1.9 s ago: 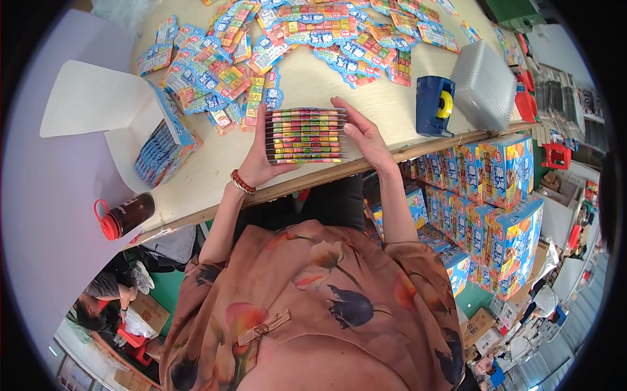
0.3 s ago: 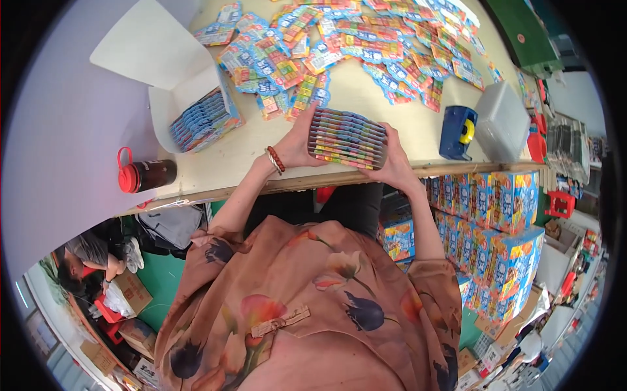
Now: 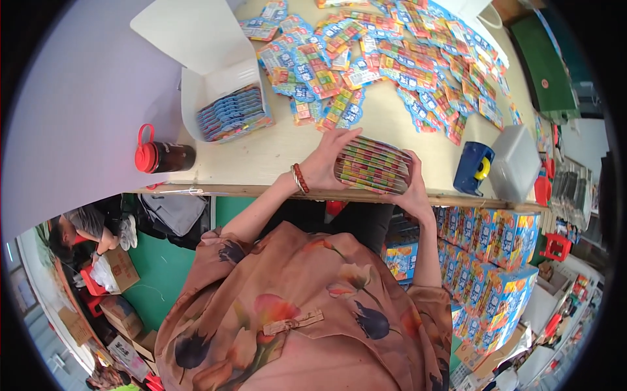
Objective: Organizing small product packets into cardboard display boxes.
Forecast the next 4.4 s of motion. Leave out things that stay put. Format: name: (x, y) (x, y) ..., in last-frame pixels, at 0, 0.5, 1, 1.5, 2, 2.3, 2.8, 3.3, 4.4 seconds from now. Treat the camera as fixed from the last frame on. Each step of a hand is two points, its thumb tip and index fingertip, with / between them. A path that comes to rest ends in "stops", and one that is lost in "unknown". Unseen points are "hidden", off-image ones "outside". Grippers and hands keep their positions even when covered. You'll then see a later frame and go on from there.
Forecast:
stack of colorful candy packets: (373, 165) (239, 82) (226, 72) (222, 77) (227, 72) (226, 73) (318, 97) (410, 113) (413, 127)
blue cardboard display box with white-lined lid: (227, 102) (227, 102) (227, 102) (227, 102) (227, 102) (227, 93) (309, 126) (397, 130) (392, 136)
left hand: (351, 183)/(358, 132) (223, 116)/(196, 68) (218, 96)/(196, 61) (223, 102)/(201, 60) (223, 93)/(211, 69) (196, 110)/(184, 96) (253, 122)/(261, 76) (371, 98)/(385, 74) (403, 135)/(409, 103)
right hand: (381, 196)/(402, 149) (274, 100)/(268, 32) (247, 83)/(237, 38) (242, 83)/(214, 51) (240, 80)/(224, 55) (254, 59)/(263, 47) (371, 123)/(376, 106) (444, 138)/(452, 133) (409, 88)/(400, 72)

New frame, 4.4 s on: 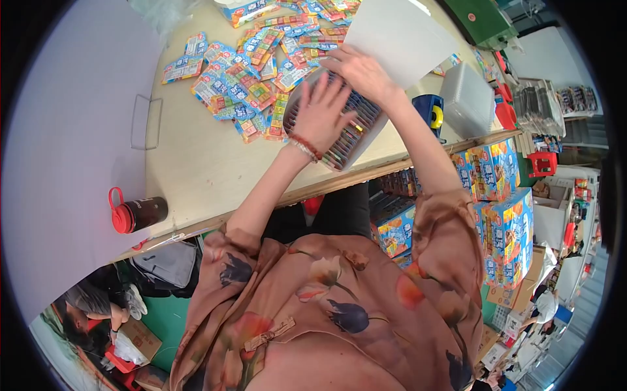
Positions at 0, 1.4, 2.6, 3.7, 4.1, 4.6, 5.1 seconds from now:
stack of colorful candy packets: (357, 106) (352, 101) (345, 97) (350, 96) hidden hidden hidden
left hand: (349, 115)/(343, 84) (304, 111)/(298, 97) (344, 160)/(352, 141) (328, 109)/(322, 82) (320, 69)/(331, 61) (299, 106)/(314, 92) (300, 145)/(310, 105)
right hand: (340, 71)/(326, 60) (328, 82)/(326, 74) (356, 131)/(363, 126) (380, 91)/(378, 97) (385, 96)/(380, 87) (369, 144)/(369, 124) (361, 166)/(372, 133)

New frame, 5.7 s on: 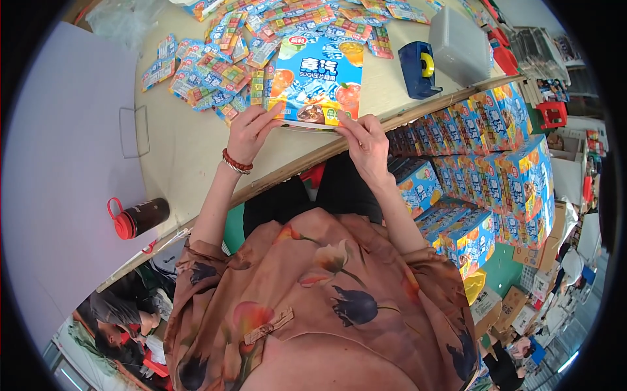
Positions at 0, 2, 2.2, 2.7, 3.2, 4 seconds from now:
small strip of clear tape: hidden hidden (439, 95) (419, 104) (317, 121) (315, 126)
left hand: (280, 123)/(281, 102) (305, 124)/(316, 114) (305, 124)/(315, 113) (307, 123)/(317, 114) (307, 125)/(313, 104) (306, 130)/(319, 119)
right hand: (342, 130)/(340, 113) (435, 78)/(430, 84) (440, 93)/(436, 97) (419, 107)/(416, 111) (323, 122)/(313, 128) (315, 131)/(309, 131)

